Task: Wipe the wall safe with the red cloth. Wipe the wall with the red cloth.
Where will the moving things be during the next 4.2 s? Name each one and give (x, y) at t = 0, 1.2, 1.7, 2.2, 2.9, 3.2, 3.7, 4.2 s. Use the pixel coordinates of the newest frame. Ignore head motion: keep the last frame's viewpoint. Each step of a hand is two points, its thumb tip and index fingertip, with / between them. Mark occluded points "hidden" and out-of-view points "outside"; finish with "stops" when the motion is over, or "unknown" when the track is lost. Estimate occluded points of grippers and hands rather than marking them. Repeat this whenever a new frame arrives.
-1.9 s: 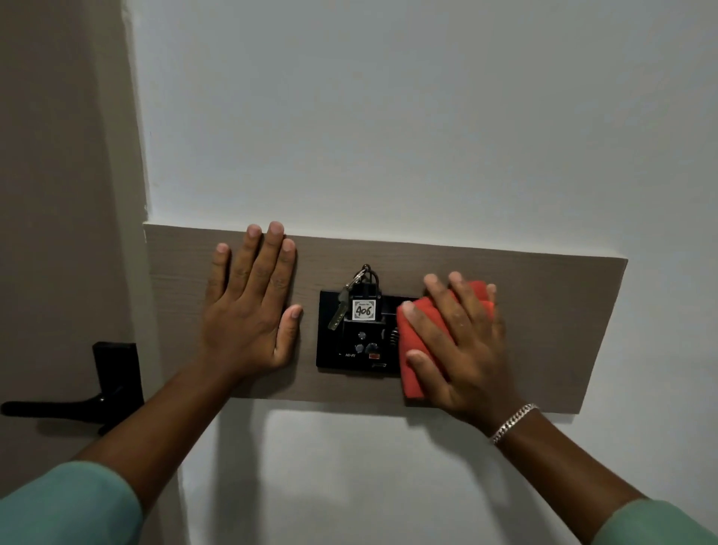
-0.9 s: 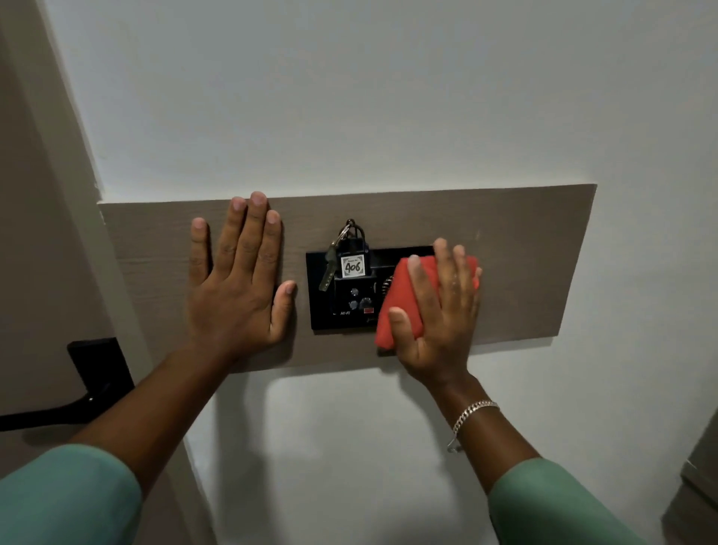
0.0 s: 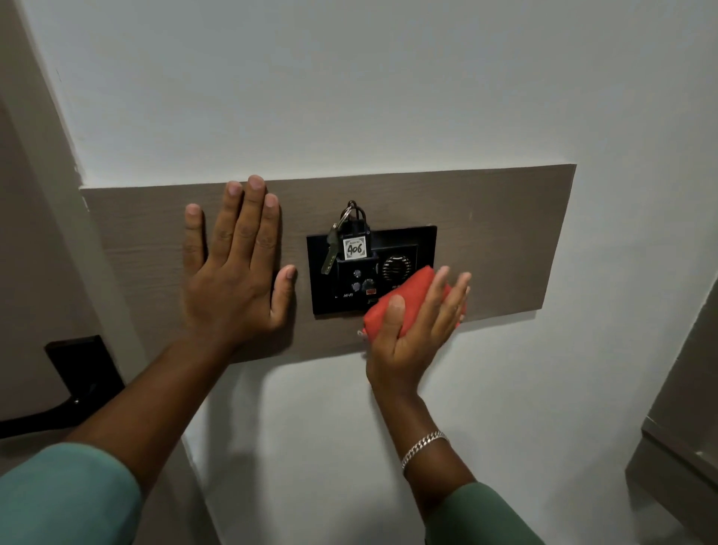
red cloth: (411, 305) (376, 287) (390, 296) (409, 266) (412, 252) (412, 252) (429, 339) (665, 442)
left hand: (287, 257)/(261, 190) (285, 257)/(261, 189) (287, 258)/(262, 191) (287, 258)/(261, 190) (287, 261)/(261, 193) (286, 261)/(262, 194) (433, 319)/(435, 324) (620, 400)/(635, 406)
right hand: (402, 295)/(446, 267) (342, 307)/(363, 256) (366, 299)/(389, 252) (392, 267)/(395, 229) (406, 262)/(388, 243) (406, 261)/(388, 243) (431, 340)/(427, 296) (669, 422)/(640, 413)

